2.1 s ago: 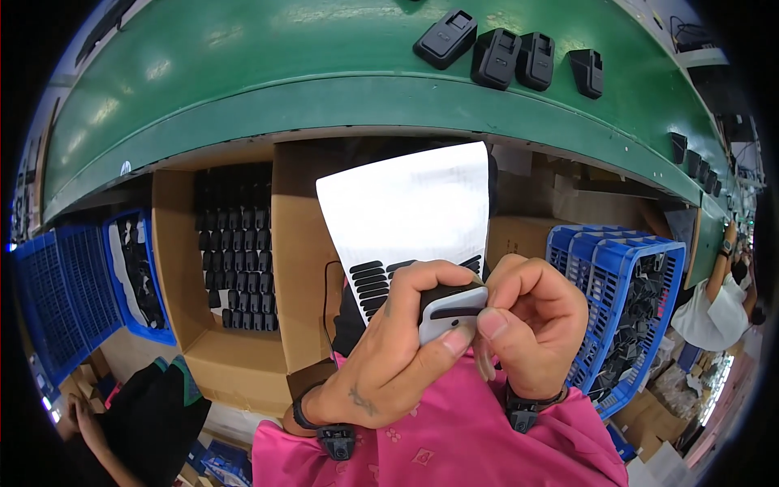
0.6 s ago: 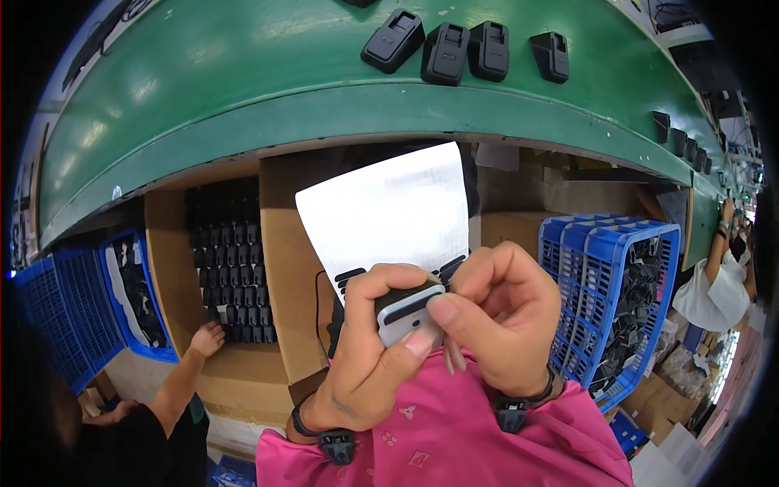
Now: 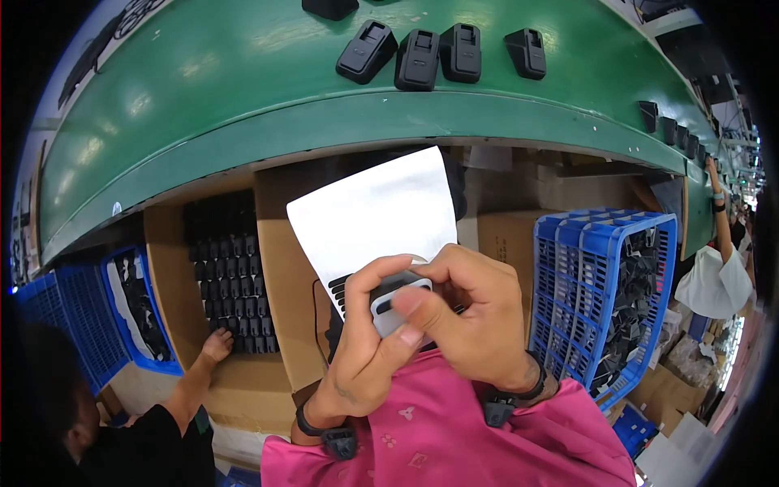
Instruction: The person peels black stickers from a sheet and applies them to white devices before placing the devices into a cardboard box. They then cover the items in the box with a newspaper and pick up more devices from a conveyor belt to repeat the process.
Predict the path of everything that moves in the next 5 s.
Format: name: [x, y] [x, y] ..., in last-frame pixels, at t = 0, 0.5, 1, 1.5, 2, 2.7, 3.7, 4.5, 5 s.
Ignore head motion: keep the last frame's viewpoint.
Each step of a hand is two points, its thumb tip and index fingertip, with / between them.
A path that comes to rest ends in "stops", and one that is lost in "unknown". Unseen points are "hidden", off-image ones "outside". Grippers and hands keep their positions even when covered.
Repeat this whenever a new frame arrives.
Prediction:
black device with white base: [399, 304] [382, 301] [332, 326] [342, 330] [279, 346] [394, 350] [396, 353] [390, 355] [389, 355]
white sheet of black stickers: [377, 229] [377, 229] [377, 229] [382, 256] [381, 245] stops
black oblong sticker: [387, 304] [348, 324] [328, 345] [312, 361] [299, 374] hidden hidden hidden hidden
black oblong sticker: hidden hidden hidden [369, 294] [376, 299] [393, 354] [390, 358] [384, 357] [383, 356]
left hand: [417, 325]/[389, 252] [391, 341]/[352, 245] [334, 322]/[349, 296] [351, 334]/[362, 305] [280, 352]/[273, 295] [411, 368]/[384, 304] [415, 371]/[386, 311] [412, 369]/[379, 313] unknown
right hand: [407, 294]/[422, 288] [410, 320]/[398, 278] [395, 279]/[391, 266] [380, 295]/[378, 282] [401, 301]/[401, 298] [422, 354]/[430, 341] [417, 358]/[425, 343] [408, 353]/[422, 340] [405, 352]/[420, 338]

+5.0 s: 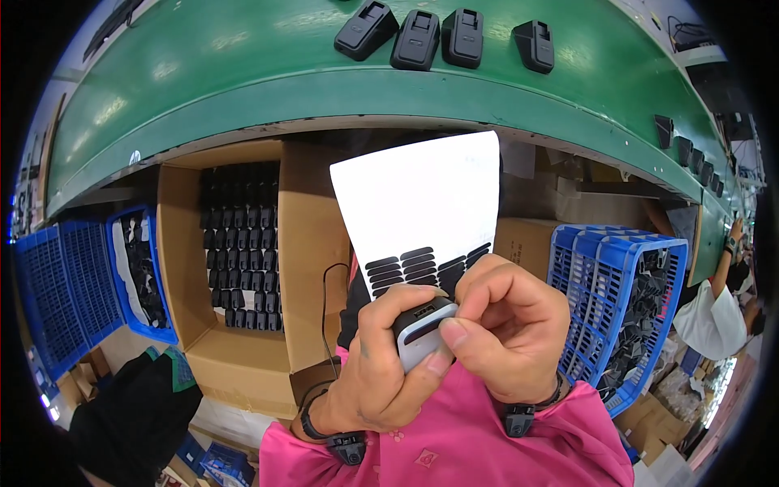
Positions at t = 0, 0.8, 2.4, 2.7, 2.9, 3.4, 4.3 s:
black device with white base: [425, 333] [424, 333] [230, 319] hidden hidden hidden hidden
right hand: [448, 329]/[464, 315] [464, 304]/[461, 293] [635, 119]/[626, 123] [598, 134]/[587, 132] [581, 146]/[598, 166] [350, 61]/[354, 27] [537, 98]/[560, 64]

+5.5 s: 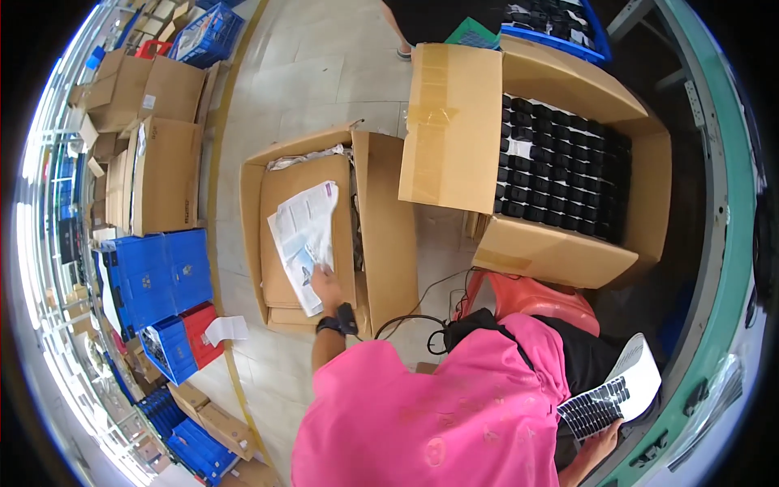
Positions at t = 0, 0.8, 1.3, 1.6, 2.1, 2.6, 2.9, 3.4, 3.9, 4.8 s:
white sheet of black stickers: [615, 392] [651, 436] [662, 427] [669, 419] stops
newspaper sheet with blue picture: [304, 243] [339, 218] [457, 143] [573, 208] [650, 312] [574, 289] [561, 292] [600, 289] [599, 176] [629, 196]
newspaper sheet with yellow-green picture: hidden hidden hidden hidden [615, 397] [531, 328] [556, 288] [597, 200] [537, 134] [528, 142]
left hand: [331, 267]/[328, 269] [356, 160]/[339, 121] [429, 242]/[407, 224] [549, 358]/[522, 329] [613, 375]/[609, 361] [568, 378]/[569, 369] [539, 270]/[534, 255] [559, 219]/[553, 194] [506, 148]/[493, 129] [516, 198]/[520, 155]
right hand: [620, 422]/[608, 418] [633, 449]/[636, 445] [645, 450]/[650, 443] [661, 431]/[657, 432] [640, 340]/[631, 330] [595, 343]/[592, 331] [579, 343]/[583, 329] [643, 312]/[650, 296] [620, 223]/[624, 215] [649, 196]/[648, 184]

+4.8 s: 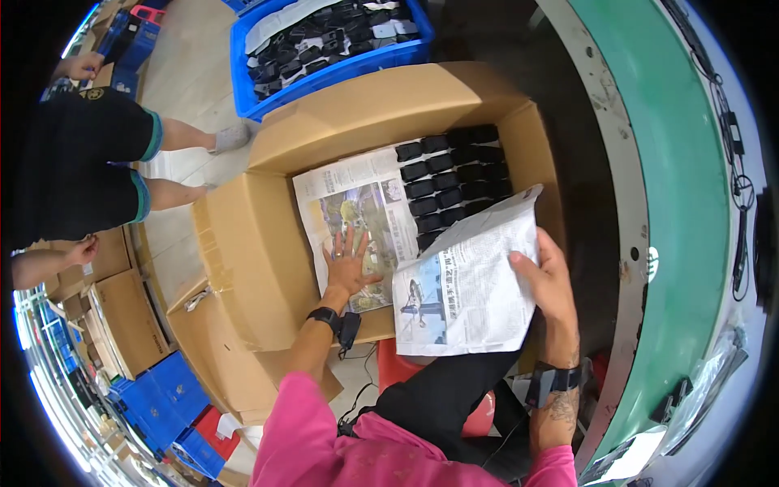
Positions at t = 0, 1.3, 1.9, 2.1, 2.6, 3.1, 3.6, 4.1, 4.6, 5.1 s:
white sheet of black stickers: [627, 458] [627, 458] [627, 458] [627, 458] [627, 458] [619, 441] outside outside [540, 472] outside
newspaper sheet with blue picture: [466, 282] [441, 206] [450, 204] [452, 203] [499, 241] stops
bunch of black devices: [673, 392] [673, 392] [673, 392] [673, 392] [673, 392] [673, 392] [673, 386] [673, 380] [646, 427] [640, 435]
left hand: [379, 278]/[368, 231] [405, 226]/[388, 233] unknown
right hand: [516, 255]/[516, 231] [505, 238]/[521, 218] [503, 259]/[513, 247] [506, 260]/[518, 245] [518, 432]/[526, 420] [599, 460]/[601, 467] outside [670, 366]/[680, 360] [656, 416]/[661, 413] outside/[617, 480]

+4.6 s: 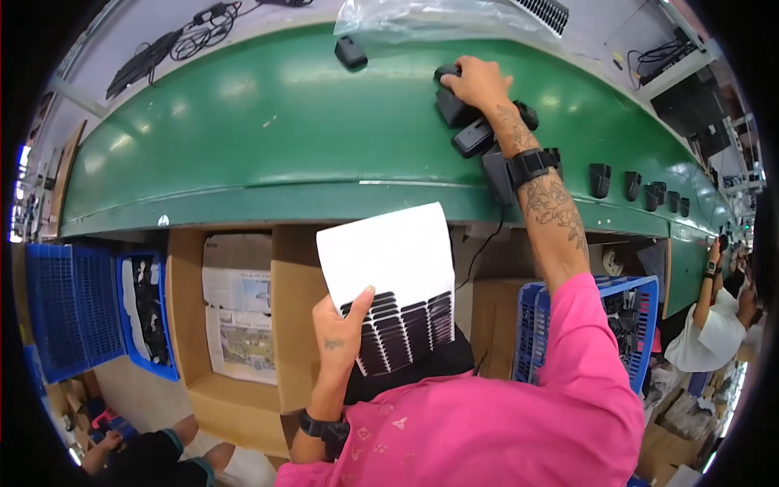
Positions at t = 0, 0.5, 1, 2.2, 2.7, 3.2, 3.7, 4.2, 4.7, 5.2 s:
black device with white base: [472, 138] [423, 202] [369, 323] [399, 348] [402, 348] [398, 349] [397, 350] [379, 342] [376, 341] [322, 347]
bunch of black devices: [459, 95] [402, 112] stops
black oblong sticker: hidden hidden hidden [402, 348] [401, 346] [398, 345] [398, 346] [378, 329] [364, 333] hidden
left hand: [371, 295]/[367, 290] [373, 303]/[326, 259] [380, 326]/[375, 299] [408, 364]/[405, 325] [414, 358]/[404, 320] [413, 360]/[403, 321] [407, 361]/[401, 326] [386, 348]/[386, 315] [373, 348]/[359, 310] [353, 368]/[344, 320]
right hand: [444, 83]/[453, 72] [431, 187]/[428, 163] [431, 314]/[445, 290] [420, 345]/[428, 343] [420, 344]/[427, 342] [412, 349]/[424, 345] [412, 346]/[423, 344] [428, 333]/[428, 331] [398, 369]/[401, 363] [400, 330]/[404, 311]

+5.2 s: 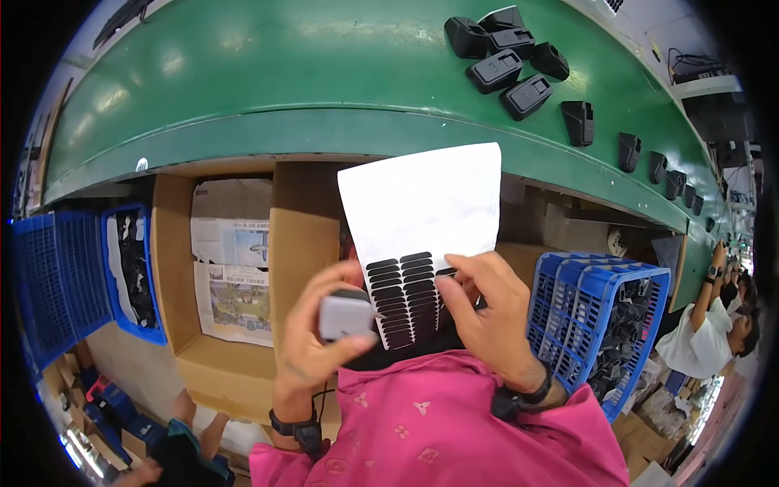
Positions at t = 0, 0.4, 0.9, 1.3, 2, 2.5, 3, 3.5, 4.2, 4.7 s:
white sheet of black stickers: [421, 241] [424, 228] [431, 226] stops
black device with white base: [346, 317] [388, 302] [338, 307] [416, 316] [432, 317] [425, 316] [416, 320] [408, 315] [405, 309] [239, 236]
black oblong sticker: [446, 272] [423, 268] [454, 275] [433, 313] [431, 311] [425, 308] [414, 301] [403, 303] [402, 303] hidden
left hand: [382, 341]/[370, 279] [406, 329]/[404, 281] [379, 323]/[356, 278] [433, 329]/[409, 273] [447, 330]/[428, 275] [441, 330]/[423, 278] [422, 326]/[416, 278] [410, 329]/[407, 279] [411, 331]/[397, 276] [246, 238]/[235, 233]
right hand: [439, 294]/[447, 271] [436, 275]/[444, 255] [474, 281]/[481, 277] [462, 315]/[488, 269] [456, 319]/[481, 289] [448, 318]/[470, 291] [460, 288]/[463, 268] [405, 322]/[434, 293] [430, 286]/[432, 293] [591, 168]/[571, 165]

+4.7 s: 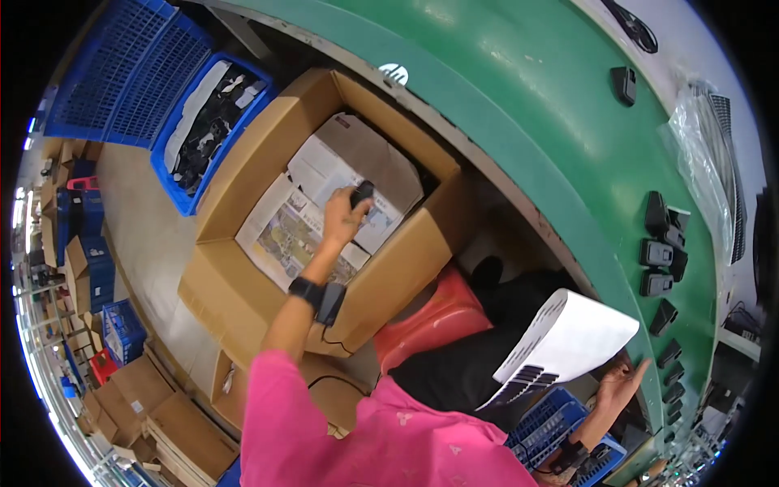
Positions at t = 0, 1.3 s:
black device with white base: [362, 195] [315, 297]
left hand: [369, 203]/[358, 188] [315, 308]/[312, 288]

